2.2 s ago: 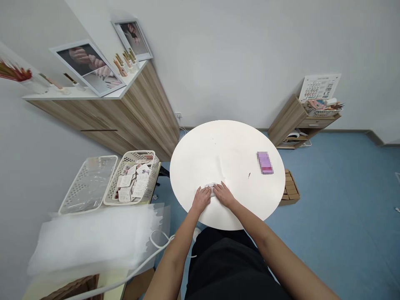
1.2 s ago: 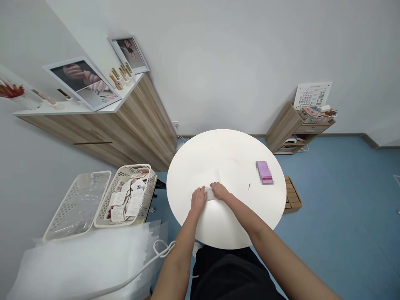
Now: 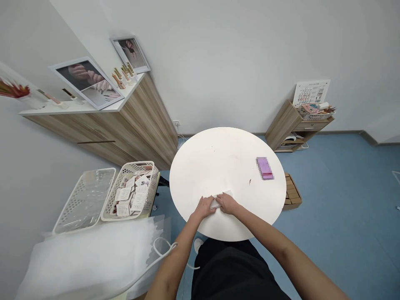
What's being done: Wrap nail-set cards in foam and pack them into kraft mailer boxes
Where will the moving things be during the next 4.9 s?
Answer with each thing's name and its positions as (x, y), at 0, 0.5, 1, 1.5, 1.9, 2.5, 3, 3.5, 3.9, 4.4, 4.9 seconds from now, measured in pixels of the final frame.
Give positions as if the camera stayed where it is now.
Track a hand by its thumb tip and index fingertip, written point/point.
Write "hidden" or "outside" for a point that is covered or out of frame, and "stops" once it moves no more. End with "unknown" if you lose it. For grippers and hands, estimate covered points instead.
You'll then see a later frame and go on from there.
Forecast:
white foam-wrapped nail-set card: (216, 202) (212, 193) (208, 192) (212, 192) (207, 192) (206, 193) (212, 189) (213, 188) (214, 186) (211, 176) (211, 176)
left hand: (214, 209)/(215, 200) (210, 194)/(212, 189) (214, 204)/(214, 191) (219, 206)/(219, 192) (213, 205)/(212, 190) (202, 203)/(200, 204) (211, 193)/(211, 191) (213, 202)/(218, 191) (213, 193)/(214, 185) (217, 190)/(216, 179) (218, 188)/(218, 178)
right hand: (221, 206)/(216, 202) (217, 191)/(213, 190) (217, 187)/(216, 181) (220, 190)/(221, 189) (216, 197)/(214, 191) (215, 205)/(213, 192) (216, 206)/(213, 192) (224, 198)/(215, 191) (218, 191)/(214, 188) (215, 172)/(215, 173) (226, 179)/(225, 176)

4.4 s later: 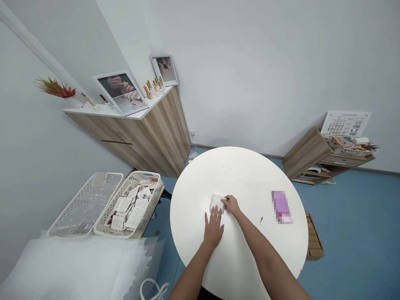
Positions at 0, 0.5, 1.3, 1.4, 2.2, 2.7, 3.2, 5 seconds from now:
kraft mailer box: hidden hidden outside outside outside outside hidden (243, 234)
left hand: (221, 222)/(222, 207) (223, 220)/(224, 207) outside outside outside outside unknown
right hand: (222, 198)/(222, 199) (234, 211)/(233, 206) outside outside outside outside outside (249, 254)/(244, 255)

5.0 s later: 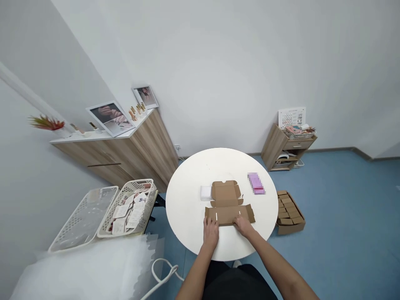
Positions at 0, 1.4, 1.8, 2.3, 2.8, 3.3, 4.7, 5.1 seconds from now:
left hand: (216, 226)/(221, 224) (227, 222)/(230, 224) (227, 223)/(227, 201) stops
right hand: (236, 223)/(233, 226) (237, 197)/(237, 197) (237, 198)/(237, 198) (239, 206)/(238, 209) (246, 214)/(248, 218) (242, 214)/(239, 209) (238, 208)/(238, 215) (235, 209)/(240, 211)

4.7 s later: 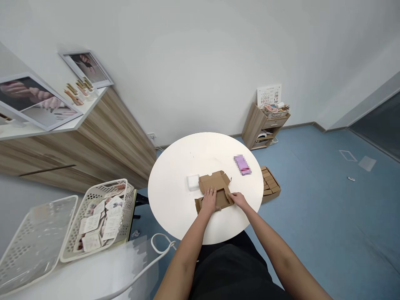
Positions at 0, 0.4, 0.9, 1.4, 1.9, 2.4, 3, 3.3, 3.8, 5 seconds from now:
kraft mailer box: (216, 193) (216, 192) (216, 193) (217, 193) (217, 193) (217, 193) (216, 193) (218, 193) (218, 192) (218, 182)
right hand: (229, 193)/(229, 199) (226, 194)/(230, 195) (229, 193)/(230, 192) (225, 211)/(221, 188) (225, 211)/(221, 188) (225, 211)/(221, 188) (225, 212)/(220, 188) (225, 211)/(220, 188) (225, 211)/(220, 188) (220, 202)/(221, 181)

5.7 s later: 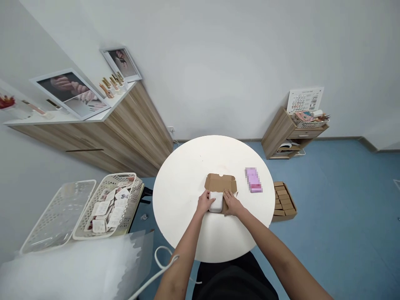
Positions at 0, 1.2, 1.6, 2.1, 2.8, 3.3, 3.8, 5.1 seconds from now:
kraft mailer box: (221, 193) (219, 194) (219, 194) (221, 204) (221, 210) (219, 203) (219, 203) (218, 208)
left hand: (213, 198)/(211, 194) (205, 183)/(202, 180) (207, 183)/(203, 176) (206, 213)/(211, 203) (210, 226)/(210, 211) (206, 202)/(207, 203) (207, 197)/(206, 203) (206, 217)/(210, 206)
right hand: (225, 218)/(222, 191) (233, 182)/(231, 183) (230, 180)/(230, 178) (238, 210)/(229, 201) (238, 223)/(231, 206) (233, 197)/(229, 197) unknown

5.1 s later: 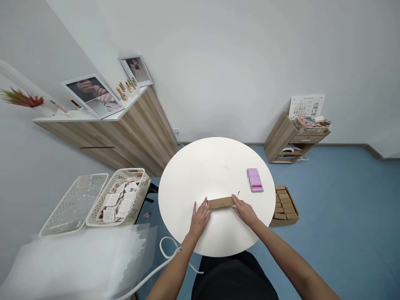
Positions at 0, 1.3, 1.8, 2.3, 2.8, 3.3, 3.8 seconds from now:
kraft mailer box: (220, 203) (320, 216) (284, 193) (275, 192) (277, 196) (277, 196) hidden
left hand: (208, 212)/(212, 202) (304, 224)/(308, 213) (284, 206)/(278, 199) (276, 205)/(272, 198) (296, 210)/(298, 206) (253, 240)/(252, 232) outside/(165, 298)
right hand: (235, 207)/(230, 196) (333, 221)/(334, 225) (290, 198)/(290, 200) (282, 200)/(282, 199) (297, 205)/(295, 203) (278, 216)/(275, 216) (190, 255)/(189, 252)

